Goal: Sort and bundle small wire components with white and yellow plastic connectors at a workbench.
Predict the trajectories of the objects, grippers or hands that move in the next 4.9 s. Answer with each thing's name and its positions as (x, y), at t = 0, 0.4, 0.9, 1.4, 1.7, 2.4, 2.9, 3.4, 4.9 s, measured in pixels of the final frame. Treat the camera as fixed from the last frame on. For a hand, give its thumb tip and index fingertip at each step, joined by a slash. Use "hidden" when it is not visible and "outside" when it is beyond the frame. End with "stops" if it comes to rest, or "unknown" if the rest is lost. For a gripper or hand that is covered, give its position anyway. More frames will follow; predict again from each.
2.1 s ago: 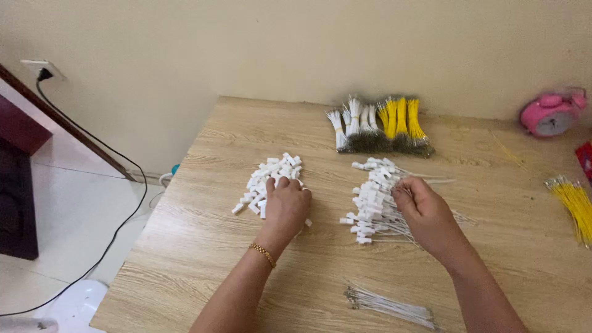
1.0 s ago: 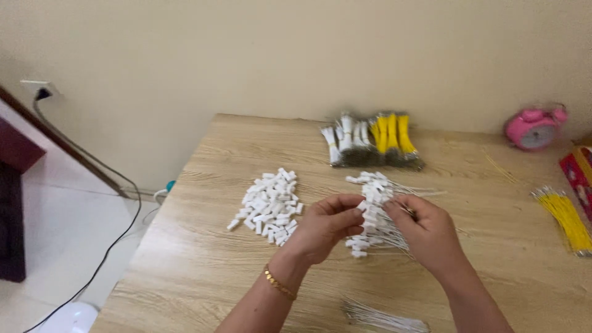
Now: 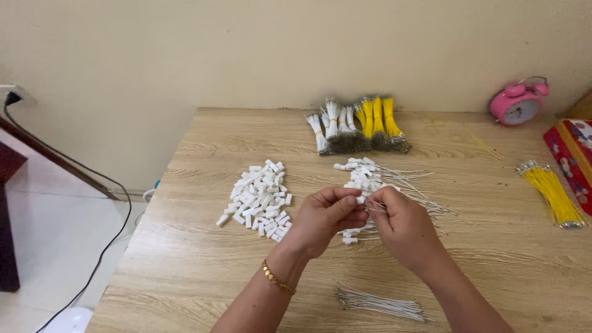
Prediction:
left hand: (351, 198)/(357, 192) (296, 184)/(292, 175) (302, 198)/(302, 193) (339, 191)/(347, 192) (338, 190)/(349, 192) (346, 196)/(351, 200) (299, 190)/(296, 182) (292, 196)/(290, 192) (344, 197)/(346, 198)
right hand: (370, 210)/(369, 207) (382, 199)/(370, 187) (379, 195)/(379, 197) (373, 208)/(372, 203) (374, 213)/(373, 207) (366, 217)/(363, 212) (382, 205)/(372, 195) (376, 203)/(376, 203) (372, 213)/(369, 209)

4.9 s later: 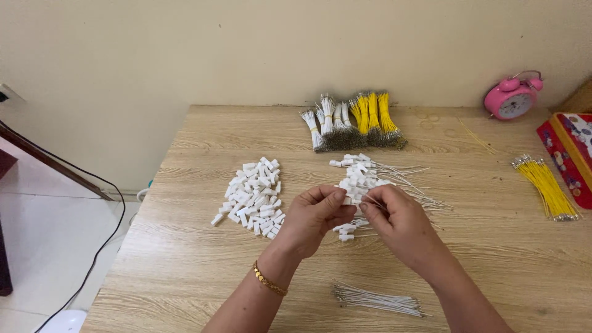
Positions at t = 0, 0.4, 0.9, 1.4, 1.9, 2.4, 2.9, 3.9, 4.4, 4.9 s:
left hand: (339, 193)/(341, 194) (346, 195)/(346, 197) (306, 192)/(292, 180) (295, 189)/(291, 190) (319, 196)/(319, 182) (345, 205)/(344, 191) (341, 206)/(344, 195) (342, 200)/(346, 194) (344, 204)/(346, 196) (326, 210)/(323, 189)
right hand: (367, 209)/(364, 205) (364, 211)/(361, 208) (374, 203)/(363, 199) (369, 201)/(367, 199) (372, 201)/(369, 197) (369, 204)/(367, 203) (372, 205)/(370, 206) (367, 212)/(363, 211) (367, 211)/(368, 216) (374, 313)/(370, 287)

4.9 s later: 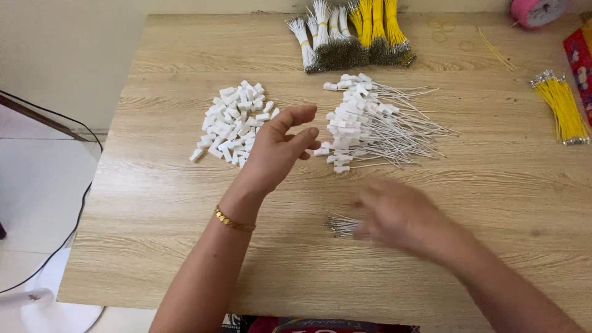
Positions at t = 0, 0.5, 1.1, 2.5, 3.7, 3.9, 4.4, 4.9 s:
bundle of white wires with metal tips: (363, 228) (370, 219) (375, 171) (390, 123) (389, 125) (385, 127) (382, 128) (380, 111)
small white plastic connector: hidden hidden hidden (336, 117) (349, 122) (350, 120) hidden hidden
left hand: (315, 130)/(312, 108) (324, 156)/(323, 135) (331, 126)/(344, 122) (328, 113)/(332, 103) (335, 117)/(337, 117) (337, 117)/(336, 118) (339, 118)/(337, 122) (293, 106)/(282, 98)
right hand: (362, 230)/(360, 207) (363, 225)/(363, 214) (370, 180)/(376, 190) (367, 132)/(366, 132) (369, 131)/(369, 134) (369, 134)/(367, 133) (364, 139)/(363, 133) (373, 117)/(371, 125)

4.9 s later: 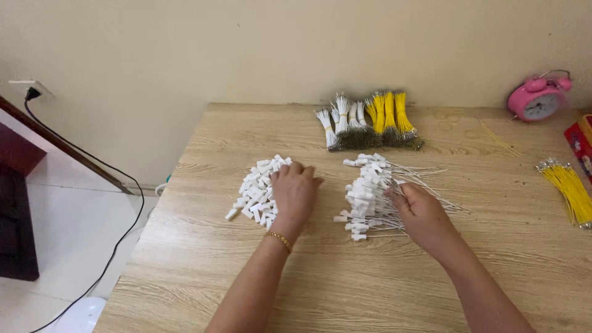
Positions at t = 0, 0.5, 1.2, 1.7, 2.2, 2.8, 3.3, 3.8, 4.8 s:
bundle of white wires with metal tips: (401, 196) (426, 187) (406, 203) (402, 205) (399, 208) (396, 199) (414, 193) (415, 198) (406, 205)
left hand: (321, 181)/(311, 174) (341, 182)/(339, 174) (357, 186)/(359, 181) (366, 191)/(364, 187) (366, 193)/(361, 190) (364, 190)/(358, 182) (329, 168)/(324, 164) (352, 186)/(357, 178) (356, 189)/(365, 189)
right hand: (395, 198)/(393, 204) (411, 183)/(408, 181) (389, 207)/(390, 200) (385, 208)/(385, 199) (384, 209)/(385, 203) (387, 204)/(388, 205) (398, 196)/(395, 191) (397, 201)/(392, 195) (390, 211)/(391, 204)

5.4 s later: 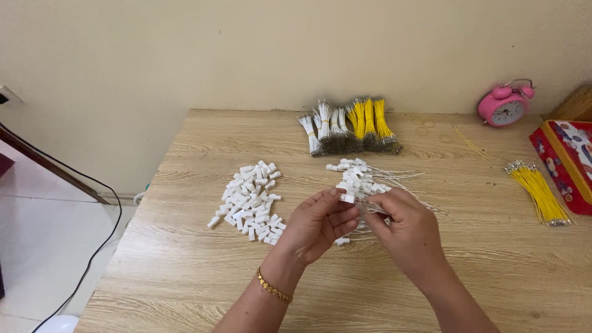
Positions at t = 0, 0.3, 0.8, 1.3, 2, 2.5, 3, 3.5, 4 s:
bundle of white wires with metal tips: (380, 210) (379, 205) (373, 207) (402, 186) (388, 204) (389, 204) (383, 205) (383, 204) (375, 207)
left hand: (333, 192)/(342, 193) (333, 188)/(338, 195) (345, 195)/(342, 196) (284, 192)/(278, 188) (353, 197)/(356, 197) (343, 194)/(348, 190) (346, 197)/(347, 188) (347, 197)/(348, 191) (348, 201)/(348, 194)
right hand: (368, 216)/(366, 204) (367, 211)/(364, 205) (366, 213)/(371, 217) (397, 184)/(394, 183) (372, 212)/(371, 205) (370, 207)/(369, 206) (366, 209)/(369, 206) (366, 210)/(367, 211) (372, 216)/(375, 211)

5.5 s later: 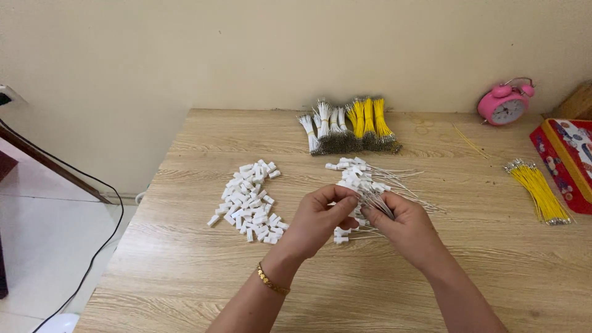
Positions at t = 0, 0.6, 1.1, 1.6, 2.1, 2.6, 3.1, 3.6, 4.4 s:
bundle of white wires with metal tips: (382, 206) (381, 205) (377, 204) (375, 206) (367, 204) (393, 189) (394, 193) (386, 200) (379, 203)
left hand: (353, 200)/(356, 196) (331, 187)/(336, 182) (337, 189)/(341, 186) (344, 191)/(345, 189) (347, 194)/(344, 194) (275, 174)/(277, 170) (334, 190)/(333, 170) (353, 195)/(357, 190) (340, 184)/(344, 188)
right hand: (369, 215)/(369, 216) (366, 211)/(365, 210) (362, 212)/(364, 210) (363, 211)/(362, 209) (363, 212)/(361, 209) (384, 191)/(378, 190) (376, 202)/(375, 198) (369, 203)/(367, 201) (363, 209)/(368, 209)

